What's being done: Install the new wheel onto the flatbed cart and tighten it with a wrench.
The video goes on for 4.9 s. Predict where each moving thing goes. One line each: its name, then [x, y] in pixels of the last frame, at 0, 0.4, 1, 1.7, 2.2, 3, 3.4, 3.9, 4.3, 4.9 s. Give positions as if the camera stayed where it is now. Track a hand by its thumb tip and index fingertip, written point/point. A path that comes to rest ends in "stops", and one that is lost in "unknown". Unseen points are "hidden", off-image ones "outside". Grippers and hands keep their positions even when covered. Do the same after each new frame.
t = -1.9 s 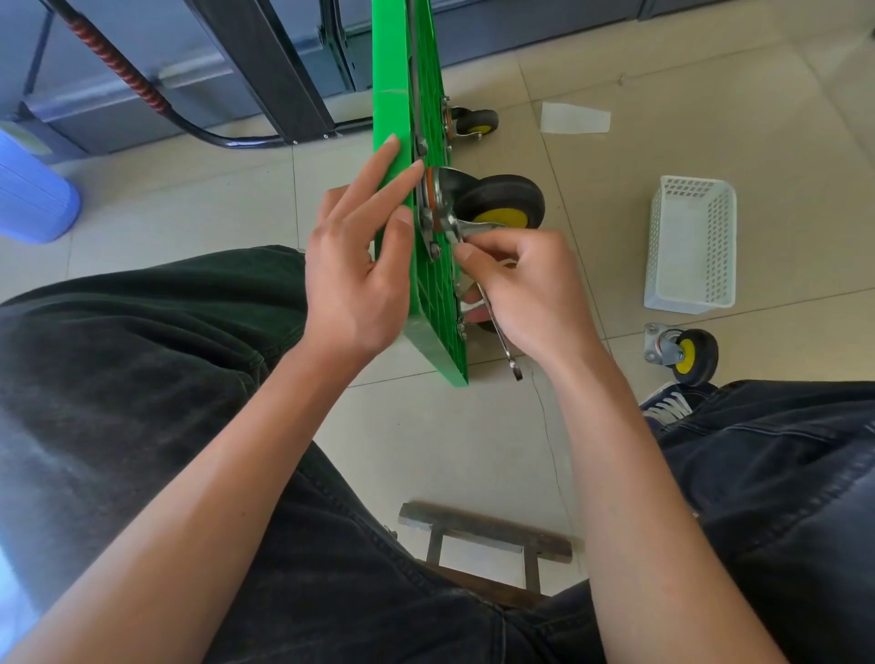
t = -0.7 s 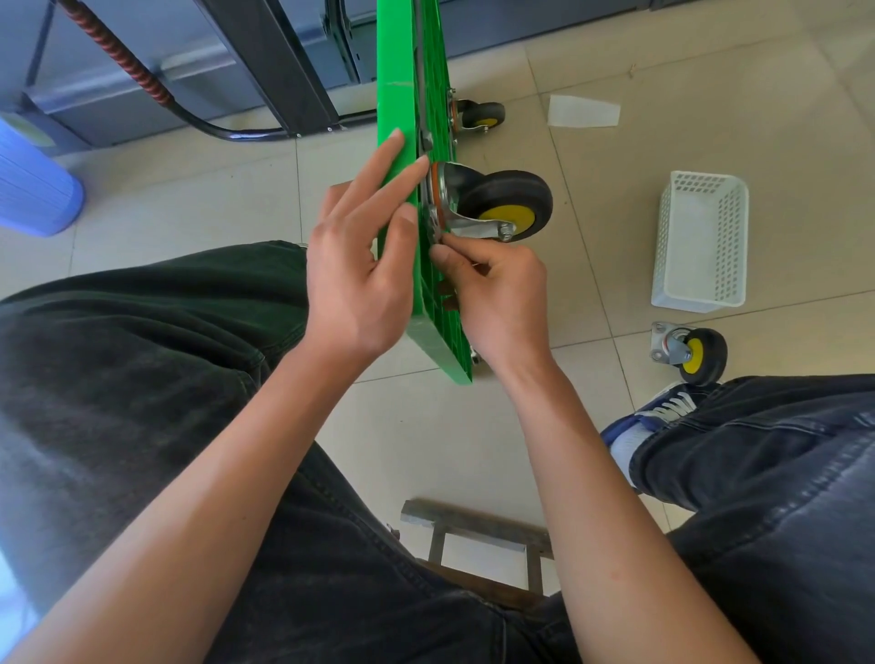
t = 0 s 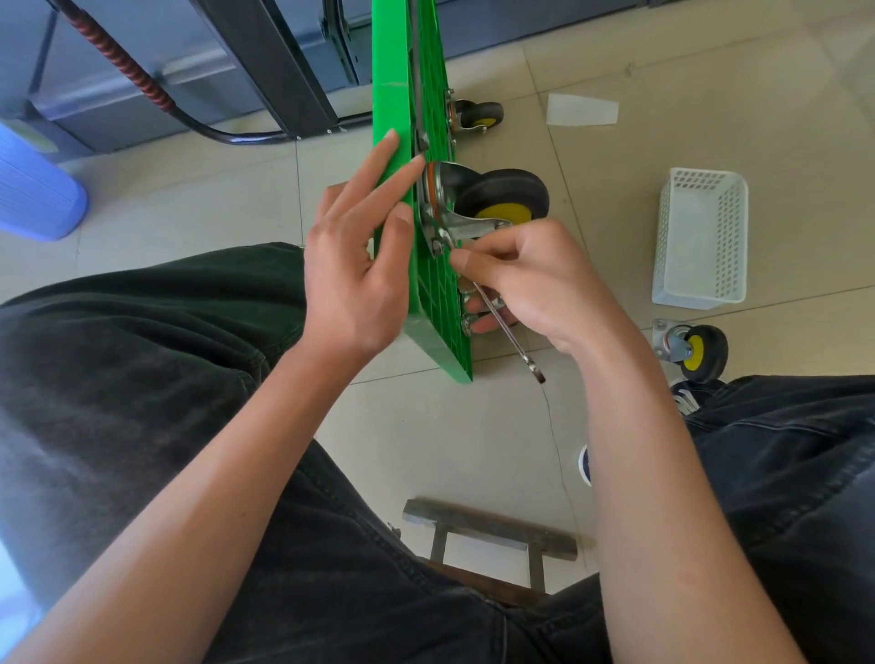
silver open-end wrench: [491, 304] [457, 246] [460, 272] [465, 304] [463, 243] [459, 284] [456, 305] [482, 299] [452, 246] [458, 273]
right hand: [454, 256]/[453, 268] [455, 243]/[447, 224] [437, 246]/[429, 232] [435, 236]/[437, 271] [467, 252]/[448, 234] [445, 255]/[436, 228] [437, 244]/[426, 266] [456, 245]/[444, 257] [458, 259]/[447, 232] [438, 251]/[429, 229]

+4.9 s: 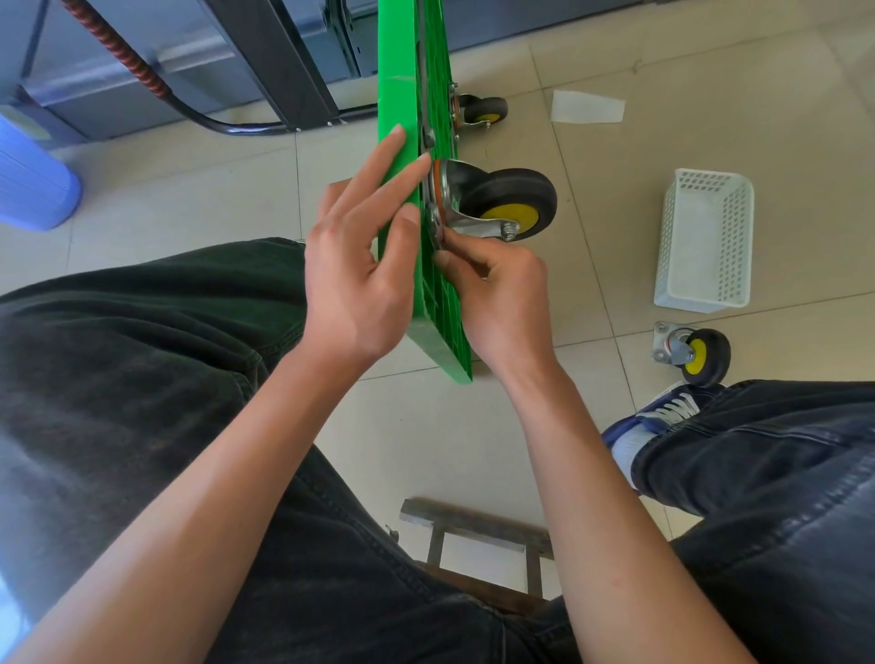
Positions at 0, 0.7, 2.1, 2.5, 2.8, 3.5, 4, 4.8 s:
silver open-end wrench: [464, 274] [472, 309] [455, 301] [466, 308] [493, 291] [469, 298] [452, 303] [463, 245]
right hand: [443, 252]/[434, 229] [447, 250]/[440, 274] [441, 247]/[431, 268] [439, 235]/[451, 284] [470, 247]/[458, 253] [444, 250]/[434, 229] [436, 243]/[430, 277] [464, 245]/[450, 236]

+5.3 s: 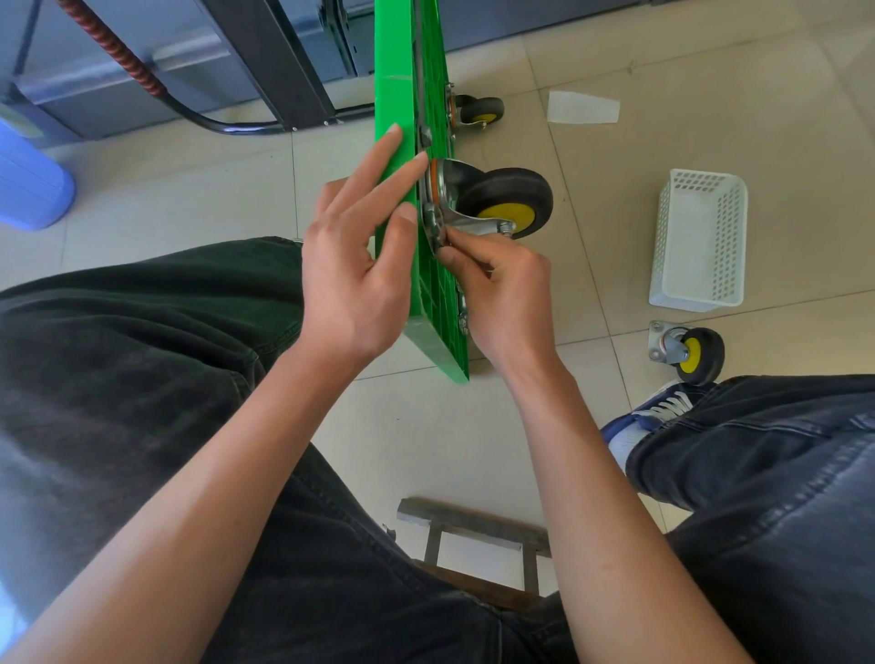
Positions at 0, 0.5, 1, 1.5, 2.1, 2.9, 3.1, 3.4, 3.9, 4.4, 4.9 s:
silver open-end wrench: [442, 242] [461, 269] [483, 299] [461, 240] [461, 267] [461, 305] [482, 301] [464, 242] [441, 247] [445, 267] [448, 289]
right hand: [446, 250]/[442, 227] [439, 242]/[428, 243] [448, 230]/[450, 274] [465, 243]/[459, 230] [444, 246]/[439, 228] [434, 239]/[444, 281] [452, 250]/[445, 265] [462, 248]/[452, 233] [445, 252]/[444, 227] [444, 254]/[445, 228] [435, 252]/[430, 243]

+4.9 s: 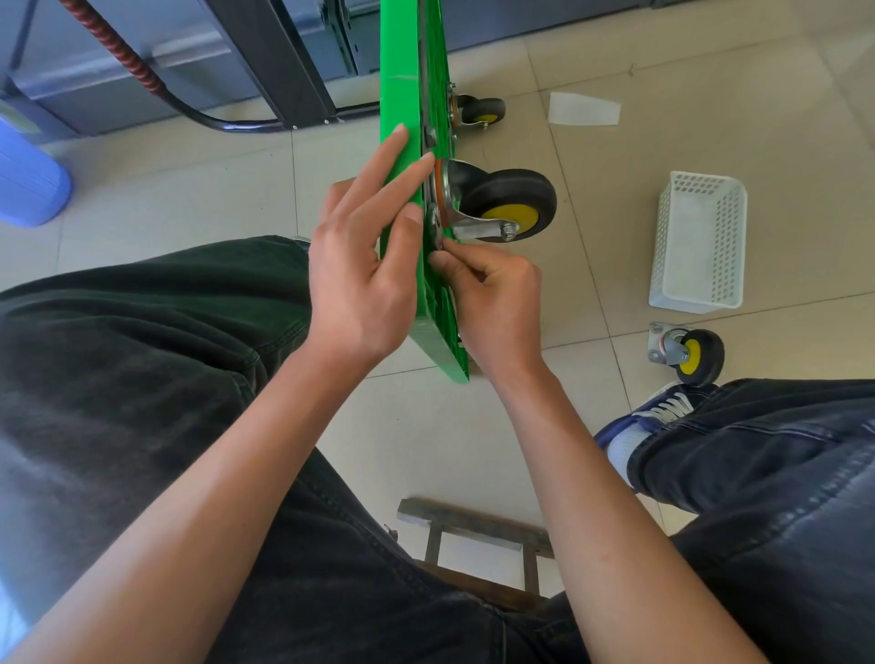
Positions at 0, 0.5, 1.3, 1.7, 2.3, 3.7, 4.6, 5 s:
silver open-end wrench: [454, 289] [458, 313] [451, 246] [443, 241] [445, 241] [465, 299] [478, 308] [480, 307]
right hand: [441, 253]/[435, 244] [436, 239]/[451, 298] [456, 250]/[449, 234] [450, 253]/[450, 229] [453, 248]/[453, 228] [438, 242]/[460, 281] [436, 220]/[455, 258] [448, 255]/[471, 281]

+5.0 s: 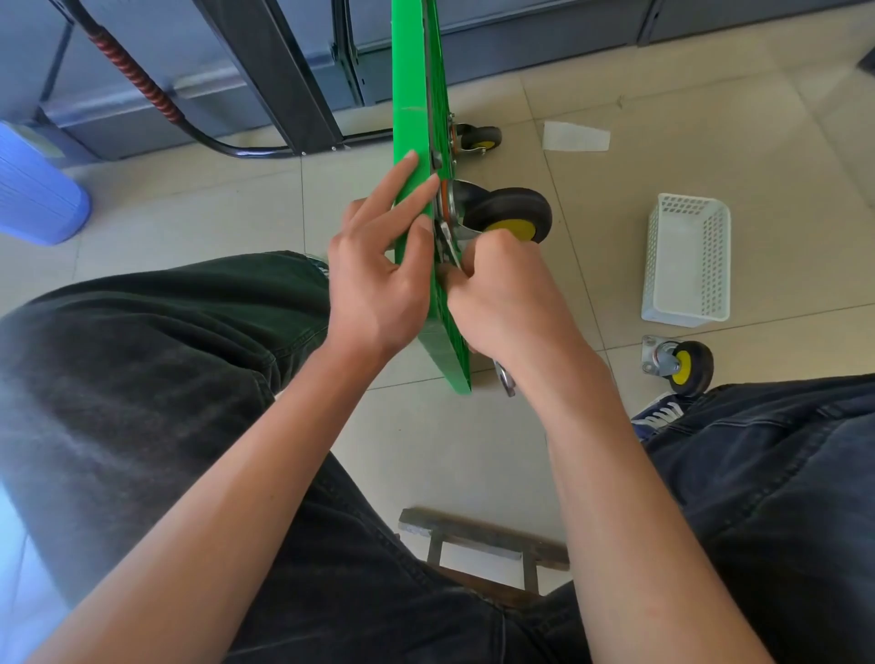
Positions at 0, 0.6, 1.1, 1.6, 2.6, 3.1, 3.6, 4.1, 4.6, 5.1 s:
silver open-end wrench: [479, 312] [523, 300] [548, 283] [502, 232] [518, 171] [526, 158] [497, 167] [467, 185] [476, 95] [459, 56]
left hand: [417, 217]/[431, 181] [441, 228]/[438, 170] [443, 231]/[438, 169] [434, 238]/[417, 169] [424, 243]/[410, 175] [431, 199]/[422, 164] [430, 199]/[427, 164] [428, 201]/[422, 159] stops
right hand: [449, 265]/[470, 288] [530, 299]/[502, 301] [554, 279]/[535, 245] [499, 236]/[511, 195] [525, 162]/[508, 169] [516, 159]/[506, 147] [490, 168]/[496, 153] [465, 183]/[472, 157] [469, 109]/[465, 107] [456, 53]/[445, 84]

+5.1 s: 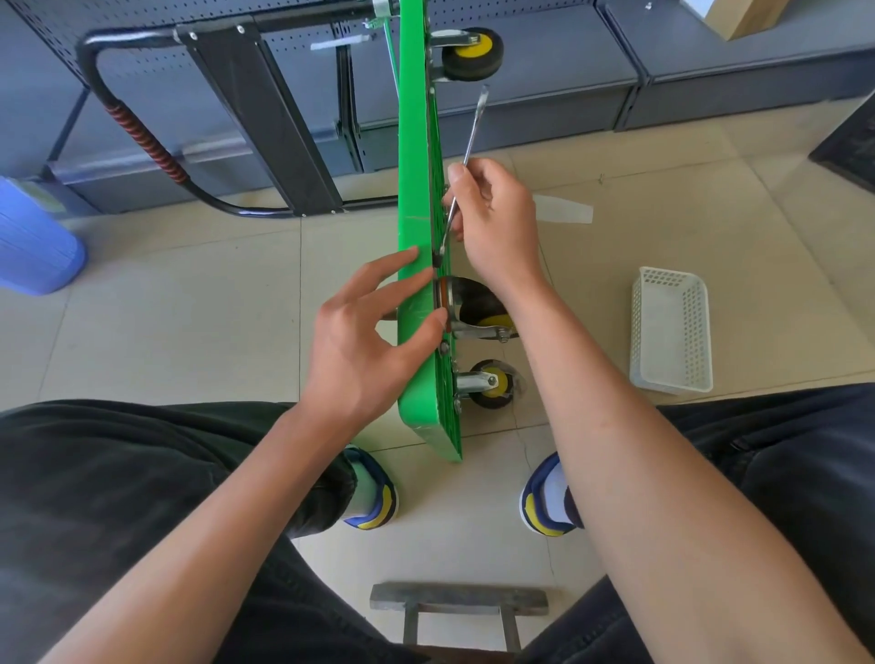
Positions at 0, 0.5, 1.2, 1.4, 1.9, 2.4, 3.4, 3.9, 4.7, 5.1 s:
silver open-end wrench: [462, 171] [460, 233] [516, 247] [489, 268] [479, 281] [469, 295] [473, 181] [458, 229] [516, 221] [479, 255]
right hand: [459, 170]/[449, 193] [460, 217]/[457, 230] [509, 254]/[504, 241] [486, 272]/[488, 252] [475, 282]/[481, 259] [467, 301]/[472, 270] [468, 192]/[465, 199] [455, 218]/[453, 232] [509, 228]/[504, 215] [475, 258]/[477, 239]

